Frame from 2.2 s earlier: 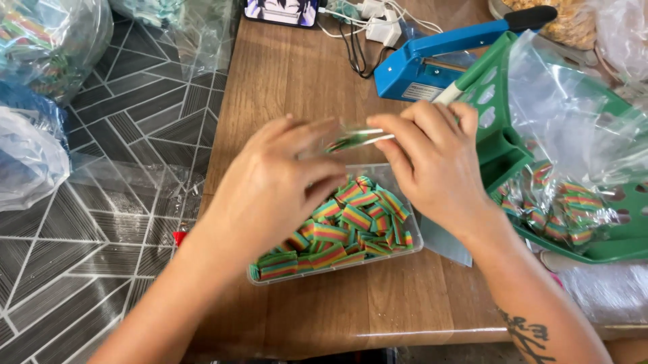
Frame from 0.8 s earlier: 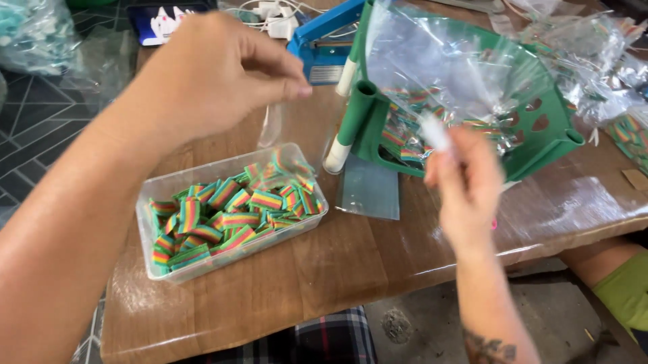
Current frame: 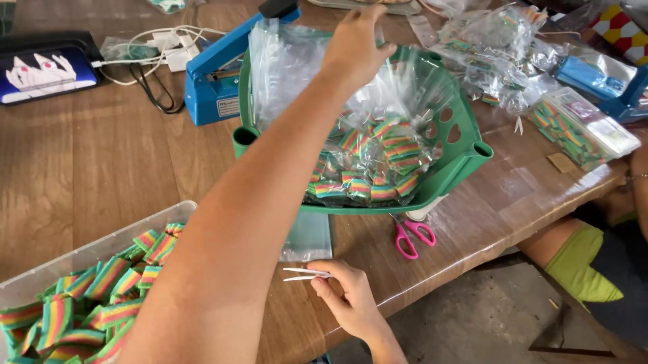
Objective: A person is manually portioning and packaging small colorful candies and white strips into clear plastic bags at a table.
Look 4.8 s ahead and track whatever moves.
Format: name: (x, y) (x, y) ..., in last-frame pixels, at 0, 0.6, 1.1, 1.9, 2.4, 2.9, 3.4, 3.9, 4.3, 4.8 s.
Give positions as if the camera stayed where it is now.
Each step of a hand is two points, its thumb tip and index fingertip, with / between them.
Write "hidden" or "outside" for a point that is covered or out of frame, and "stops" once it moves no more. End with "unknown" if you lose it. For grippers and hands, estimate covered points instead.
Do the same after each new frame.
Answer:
white plastic tweezers: (307, 274) (382, 246) (382, 247) (321, 258) (353, 260) (330, 262) (231, 256) (148, 289) (116, 288) (57, 316)
small clear plastic bag: (373, 96) (372, 131) hidden hidden hidden hidden hidden hidden hidden hidden
small clear plastic bag: hidden hidden hidden (305, 240) (304, 250) (235, 270) outside outside outside outside
left hand: (392, 44)/(382, 7) (400, 172)/(405, 140) (324, 260)/(325, 267) (299, 240)/(293, 221) (288, 281)/(273, 260) outside/(120, 357) outside outside outside outside
right hand: (314, 279)/(306, 267) (379, 261)/(371, 251) (379, 257)/(380, 244) (315, 241)/(310, 238) (337, 229)/(342, 234) (292, 289)/(284, 259) (217, 267)/(217, 233) (156, 283)/(160, 279) (117, 281)/(135, 279) (78, 299)/(73, 301)

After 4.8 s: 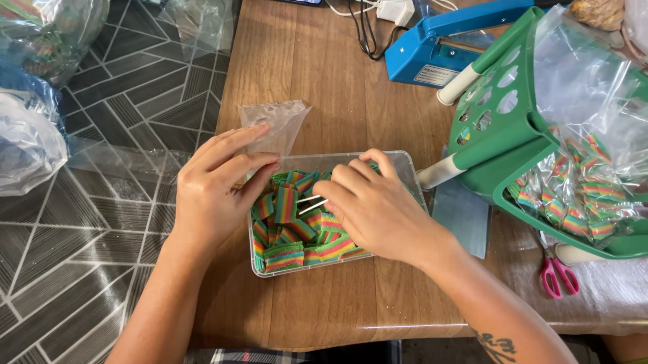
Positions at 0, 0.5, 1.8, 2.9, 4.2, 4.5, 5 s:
white plastic tweezers: (312, 203) (305, 198) (299, 182) (314, 216) (368, 132) (384, 126) (340, 179)
small clear plastic bag: (271, 131) (268, 130) (265, 130) (265, 133) (323, 147) (341, 130) (303, 112)
rainbow candy pieces: hidden hidden hidden hidden (354, 141) (324, 142) (267, 144)
left hand: (274, 157)/(272, 160) (271, 160)/(269, 162) (266, 159)/(265, 157) (268, 156)/(267, 160) (334, 170)/(327, 183) (349, 164)/(339, 168) (300, 130)/(296, 134)
right hand: (331, 197)/(327, 196) (320, 188)/(319, 197) (308, 157)/(304, 171) (320, 212)/(316, 211) (391, 121)/(376, 118) (402, 123)/(387, 107) (350, 175)/(343, 168)

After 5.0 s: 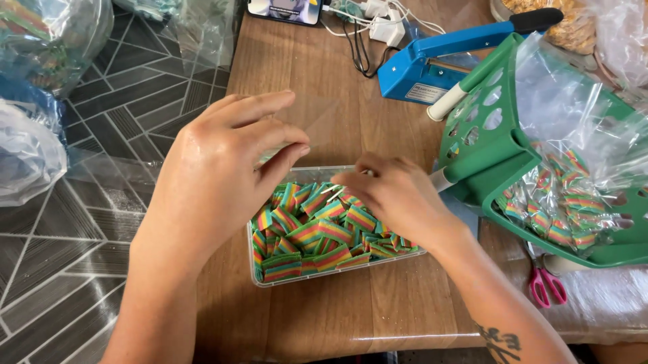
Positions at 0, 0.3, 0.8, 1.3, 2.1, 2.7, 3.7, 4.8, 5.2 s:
white plastic tweezers: (336, 190) (311, 188) (318, 187) (319, 194) (397, 144) (448, 148) (464, 281) (544, 285) (522, 296)
small clear plastic bag: (304, 126) (303, 127) (311, 130) (312, 131) (331, 147) (321, 132) (631, 171) (606, 180) (606, 180)
small clear plastic bag: hidden hidden hidden hidden hidden hidden hidden (450, 229) (461, 239)
rainbow candy pieces: hidden hidden hidden hidden (381, 154) hidden (618, 185) hidden hidden
left hand: (300, 143)/(296, 147) (300, 145)/(294, 149) (300, 144)/(298, 156) (299, 140)/(298, 158) (330, 171)/(325, 175) (326, 146)/(330, 140) outside (422, 247)/(423, 251) (450, 240)/(446, 237)
right hand: (346, 186)/(339, 179) (333, 177)/(326, 179) (346, 172)/(332, 177) (340, 183)/(337, 190) (416, 136)/(398, 131) (470, 158)/(460, 129) (475, 286)/(462, 272) (540, 303)/(548, 286) (537, 307)/(517, 295)

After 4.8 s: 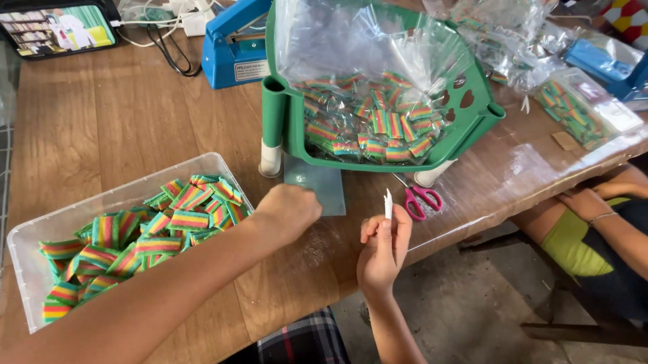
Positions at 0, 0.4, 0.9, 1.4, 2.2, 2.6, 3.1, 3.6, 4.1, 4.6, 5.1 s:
white plastic tweezers: (388, 205) (346, 227) (330, 221) (283, 234) (210, 215) (202, 225) (199, 209) (199, 201) (232, 157) (200, 144) (192, 130)
small clear plastic bag: (315, 188) (324, 194) (319, 208) (244, 175) outside (16, 179) (20, 179) (16, 180) (102, 151) (139, 169) (136, 151)
rainbow candy pieces: hidden hidden hidden hidden hidden hidden hidden (198, 192) (220, 168) (177, 155) (170, 143)
left hand: (297, 216)/(298, 219) (310, 200)/(304, 198) (317, 198)/(307, 200) (204, 199)/(211, 180) outside (6, 199)/(7, 206) (13, 201)/(13, 209) (10, 202)/(10, 209) (73, 168)/(69, 167) (129, 191)/(127, 194) (121, 177)/(120, 179)
right hand: (389, 222)/(392, 204) (356, 231)/(346, 227) (344, 215)/(342, 210) (303, 214)/(286, 211) (229, 205)/(216, 205) (226, 220)/(205, 220) (218, 201)/(206, 199) (216, 190)/(208, 199) (241, 154)/(238, 150) (216, 142)/(203, 134) (205, 129)/(197, 119)

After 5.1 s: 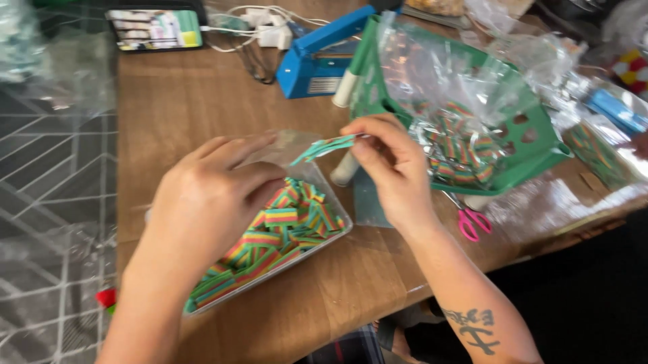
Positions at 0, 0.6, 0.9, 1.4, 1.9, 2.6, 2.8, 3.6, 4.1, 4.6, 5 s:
white plastic tweezers: (342, 141) (314, 143) (334, 139) (301, 197) (213, 206) hidden hidden hidden (272, 147) (277, 110) (346, 176)
small clear plastic bag: (283, 154) (276, 151) (266, 140) (219, 130) (213, 127) (206, 126) (206, 127) (211, 128) (214, 133) (229, 136) (233, 134)
rainbow candy pieces: (320, 150) (289, 153) hidden hidden hidden hidden hidden hidden hidden hidden (226, 165)
rainbow candy pieces: hidden hidden hidden hidden hidden hidden hidden hidden (254, 166) (248, 122) (235, 158)
left hand: (279, 176)/(276, 177) (282, 178)/(274, 192) (272, 169)/(266, 167) (221, 146)/(221, 145) (217, 141)/(213, 149) (204, 143)/(211, 157) (208, 144)/(209, 163) (218, 145)/(216, 163) (218, 149)/(220, 158) (243, 162)/(242, 164) (225, 137)/(225, 128)
right hand: (355, 141)/(348, 132) (332, 135)/(323, 128) (351, 136)/(345, 127) (309, 196)/(302, 191) (221, 195)/(233, 198) (218, 194)/(201, 195) (235, 192)/(218, 193) (253, 192)/(233, 201) (286, 135)/(281, 138) (299, 102)/(290, 99) (371, 177)/(360, 168)

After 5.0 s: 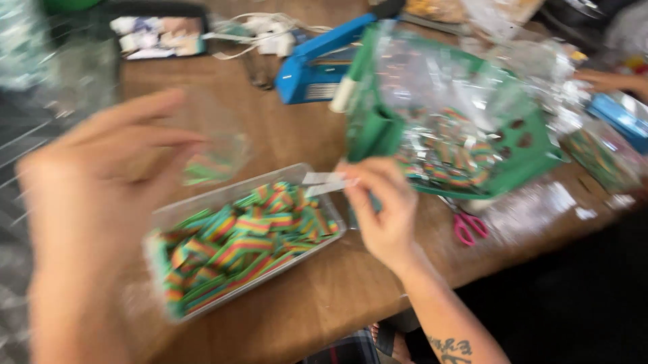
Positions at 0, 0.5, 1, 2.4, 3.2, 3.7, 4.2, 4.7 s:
white plastic tweezers: (326, 182) (378, 247) (383, 251) (462, 240) (444, 230) (443, 248) (436, 270) (382, 298)
small clear plastic bag: (211, 142) (336, 127) (510, 82) (440, 108) (440, 108) hidden hidden hidden
small clear plastic bag: hidden hidden (402, 209) (380, 206) (426, 248) (430, 287) (413, 337) (368, 363)
rainbow candy pieces: (206, 172) (335, 184) (464, 135) hidden hidden hidden hidden hidden
rainbow candy pieces: (215, 165) (347, 174) (478, 126) hidden hidden hidden hidden hidden
left hand: (204, 145)/(204, 136) (333, 69)/(328, 68) (538, 3)/outside (382, 252)/(380, 240) (420, 246)/(421, 247) (414, 270)/(419, 259) (405, 338)/(405, 319) (346, 336)/(352, 330)
right hand: (351, 183)/(340, 174) (391, 246)/(384, 239) (398, 250)/(386, 244) (454, 249)/(461, 259) (415, 257)/(425, 247) (426, 281)/(427, 280) (406, 320)/(412, 278) (377, 333)/(377, 325)

